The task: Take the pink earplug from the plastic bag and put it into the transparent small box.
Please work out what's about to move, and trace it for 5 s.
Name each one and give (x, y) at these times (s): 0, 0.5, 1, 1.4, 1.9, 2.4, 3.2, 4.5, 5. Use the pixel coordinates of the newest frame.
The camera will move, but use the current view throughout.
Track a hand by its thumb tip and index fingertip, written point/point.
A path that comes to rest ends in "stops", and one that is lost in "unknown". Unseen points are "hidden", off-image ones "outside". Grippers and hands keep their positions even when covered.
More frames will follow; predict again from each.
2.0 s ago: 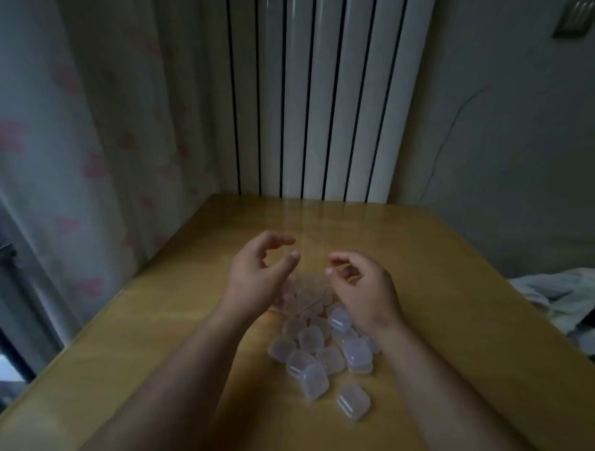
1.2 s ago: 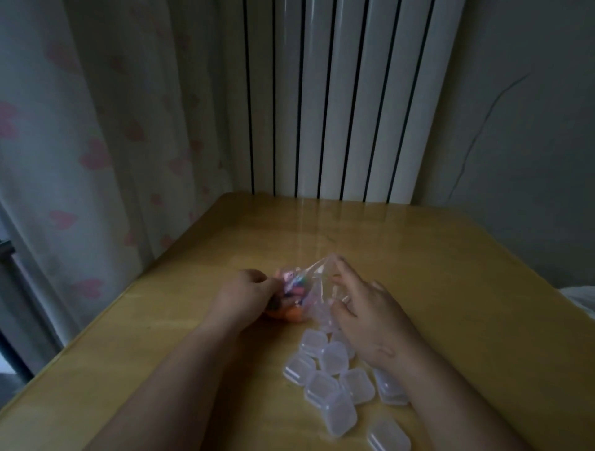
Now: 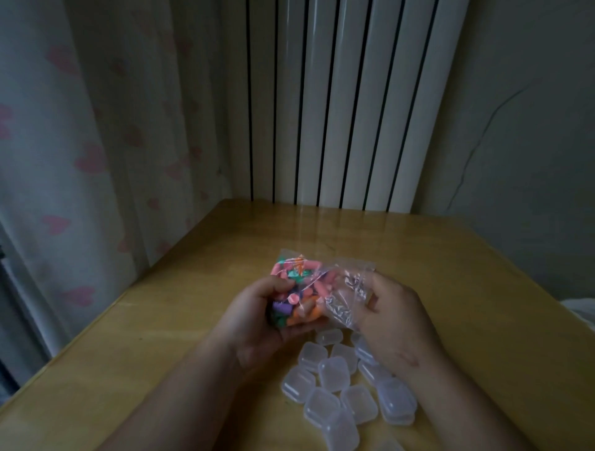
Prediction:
clear plastic bag of colorful earplugs: (311, 293) (311, 293) (311, 293) (309, 297) (282, 298) (255, 296) stops
pair of pink earplugs: hidden hidden (343, 293) (353, 285) (360, 292) (362, 283) (354, 309) (355, 310) (363, 309)
small transparent box: (312, 356) (312, 356) (312, 356) (312, 356) (312, 356) (312, 356) (312, 356) (312, 356) (328, 326)
left hand: (299, 288)/(316, 283) (294, 298)/(317, 283) (295, 309)/(312, 281) (290, 287)/(304, 278) (263, 277)/(263, 270) (311, 292)/(322, 285) (329, 294)/(322, 293) (322, 324)/(320, 319) (321, 333)/(327, 314)
right hand: (339, 284)/(347, 287) (322, 300)/(332, 290) (313, 312)/(326, 282) (335, 292)/(338, 284) (355, 293)/(349, 283) (351, 281)/(365, 280) (348, 310)/(355, 303) (348, 309)/(355, 300) (357, 302)/(359, 299)

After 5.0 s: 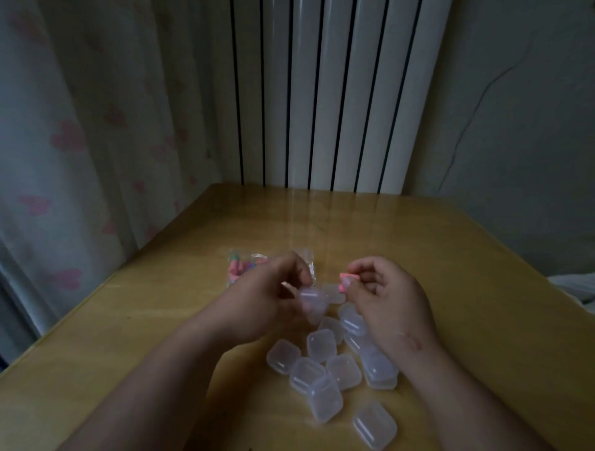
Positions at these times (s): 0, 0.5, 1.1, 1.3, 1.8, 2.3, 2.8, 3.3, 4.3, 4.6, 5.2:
pair of pink earplugs: (348, 282) (340, 289) (343, 287) (340, 290) (337, 292) (331, 297) (337, 287) (325, 278) (335, 272) (329, 272) (319, 275)
small transparent box: (313, 299) (315, 275) (317, 285) (319, 278) (322, 272) (318, 276) (316, 280) (301, 276) (313, 265) (330, 272) (320, 277)
left hand: (307, 307)/(312, 288) (313, 298)/(314, 257) (318, 282)/(326, 267) (312, 282)/(320, 264) (332, 289)/(322, 266) (324, 282)/(321, 261) (319, 293)/(321, 265) (326, 293)/(323, 263) (297, 266)/(309, 246) (320, 278)/(324, 259) (317, 275)/(311, 266)
right hand: (342, 276)/(343, 272) (344, 277)/(332, 278) (323, 294)/(326, 276) (349, 278)/(330, 278) (333, 272)/(332, 269) (328, 282)/(325, 289) (339, 276)/(335, 269) (323, 276)/(327, 279) (331, 266)/(347, 259) (329, 273)/(335, 265) (330, 268)/(327, 266)

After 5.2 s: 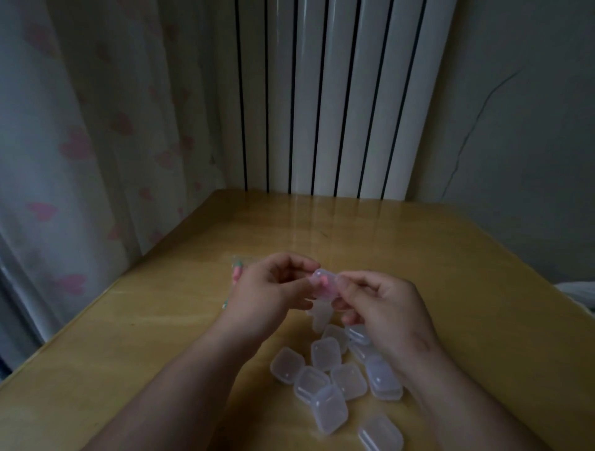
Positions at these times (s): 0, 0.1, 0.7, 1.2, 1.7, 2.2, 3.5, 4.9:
clear plastic bag of colorful earplugs: (238, 271) (238, 271) (238, 271) (263, 282) (259, 270) (264, 274) (263, 274) (237, 274)
pair of pink earplugs: (324, 283) (309, 285) (296, 334) stops
small transparent box: (324, 285) (311, 285) (296, 334) stops
left hand: (322, 282)/(316, 273) (301, 282)/(303, 275) (278, 267)/(276, 275) (245, 263)/(223, 270) (253, 255)/(254, 265) (252, 250)/(254, 256) (253, 253)/(250, 264) (295, 257)/(293, 255)
right hand: (334, 276)/(331, 273) (348, 275)/(344, 267) (346, 287)/(339, 282) (334, 274)/(320, 277) (292, 276)/(286, 273) (295, 263)/(281, 265) (276, 278)/(280, 267) (335, 257)/(337, 250)

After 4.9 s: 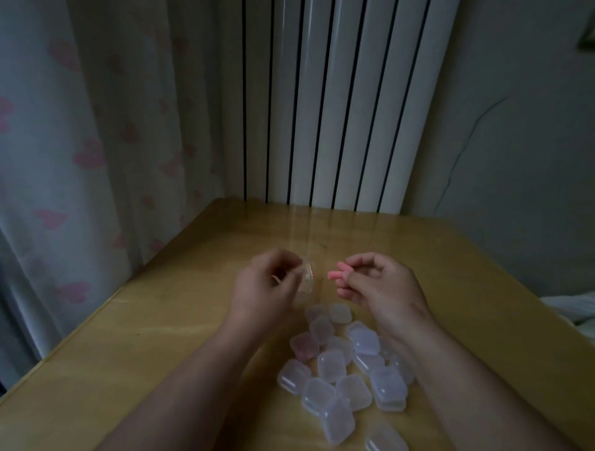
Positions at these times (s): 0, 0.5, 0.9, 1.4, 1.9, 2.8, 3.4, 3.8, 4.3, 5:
pair of pink earplugs: (339, 272) (336, 289) (332, 293) (346, 293) (349, 294) (345, 296) (337, 305) stops
small transparent box: (322, 330) (322, 330) (322, 330) (323, 331) (320, 295) (323, 293) (319, 290) (322, 286) stops
left hand: (301, 270)/(300, 268) (325, 296)/(320, 291) (323, 299)/(318, 293) (327, 318)/(320, 307) (319, 302)/(332, 276) (319, 304)/(320, 260) (314, 304)/(319, 292) (325, 302)/(325, 273) (328, 293)/(319, 276) (332, 297)/(321, 284)
right hand: (341, 271)/(343, 265) (345, 286)/(343, 283) (338, 291)/(338, 286) (344, 295)/(350, 292) (347, 290)/(346, 285) (329, 302)/(337, 289) (338, 299)/(331, 294) (333, 288)/(326, 297) stops

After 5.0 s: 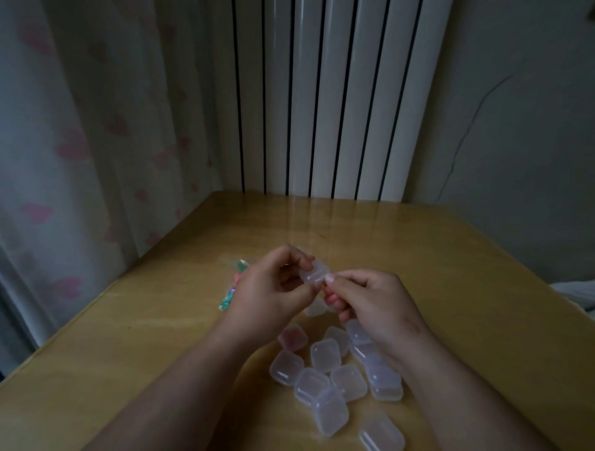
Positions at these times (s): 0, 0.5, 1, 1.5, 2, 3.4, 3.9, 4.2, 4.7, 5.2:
clear plastic bag of colorful earplugs: (236, 280) (236, 280) (236, 280) (236, 280) (236, 280) (236, 280) (236, 280) (260, 280) (251, 281) (255, 283)
pair of pink earplugs: (330, 298) (334, 291) (337, 285) (321, 280) (321, 280) (273, 308) (271, 323) stops
small transparent box: (314, 272) (318, 277) (319, 279) (298, 282) (297, 281) (274, 306) (271, 323) stops
left hand: (324, 284)/(312, 271) (325, 283)/(319, 265) (301, 282)/(318, 267) (322, 291)/(319, 264) (321, 294)/(318, 265) (271, 312)/(282, 296) (267, 282)/(259, 275) (255, 277)/(267, 260) (250, 271)/(255, 265) (257, 278)/(255, 269)
right hand: (325, 275)/(317, 284) (323, 277)/(325, 294) (336, 276)/(330, 275) (317, 275)/(325, 275) (320, 275)/(320, 272) (332, 272)/(330, 275) (332, 276)/(325, 271) (320, 269)/(304, 268) (278, 285)/(275, 287) (265, 291)/(261, 293)

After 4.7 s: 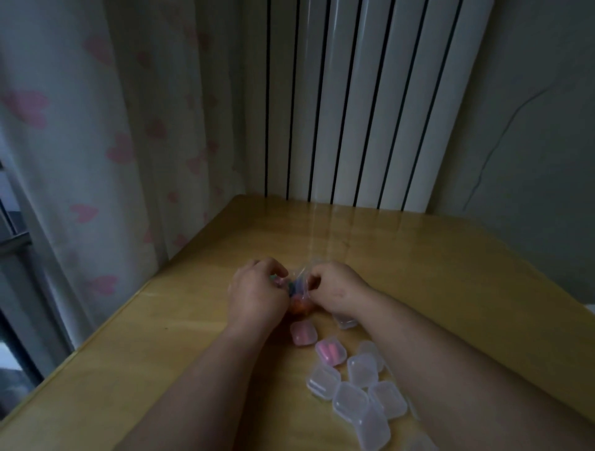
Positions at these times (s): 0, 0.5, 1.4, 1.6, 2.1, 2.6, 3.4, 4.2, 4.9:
clear plastic bag of colorful earplugs: (295, 291) (295, 293) (299, 289) (299, 291) (299, 290) (281, 288) stops
pair of pink earplugs: hidden hidden hidden hidden hidden (367, 282) (374, 292) (372, 299) (387, 298)
small transparent box: (363, 370) (363, 370) (363, 370) (363, 370) (363, 370) (363, 370) (363, 370) (363, 370) (359, 298)
left hand: (282, 278)/(287, 273) (288, 286)/(287, 277) (284, 284)/(287, 275) (285, 285)/(288, 276) (282, 286)/(288, 277) (308, 256)/(307, 253) (359, 301)/(353, 296) (356, 306)/(353, 295) (351, 293)/(356, 277)
right hand: (308, 294)/(308, 296) (296, 300)/(292, 301) (323, 293)/(317, 290) (308, 288)/(310, 294) (308, 298)/(304, 296) (367, 278)/(365, 271) (377, 288)/(386, 284) (368, 301)/(375, 294) (382, 294)/(378, 287)

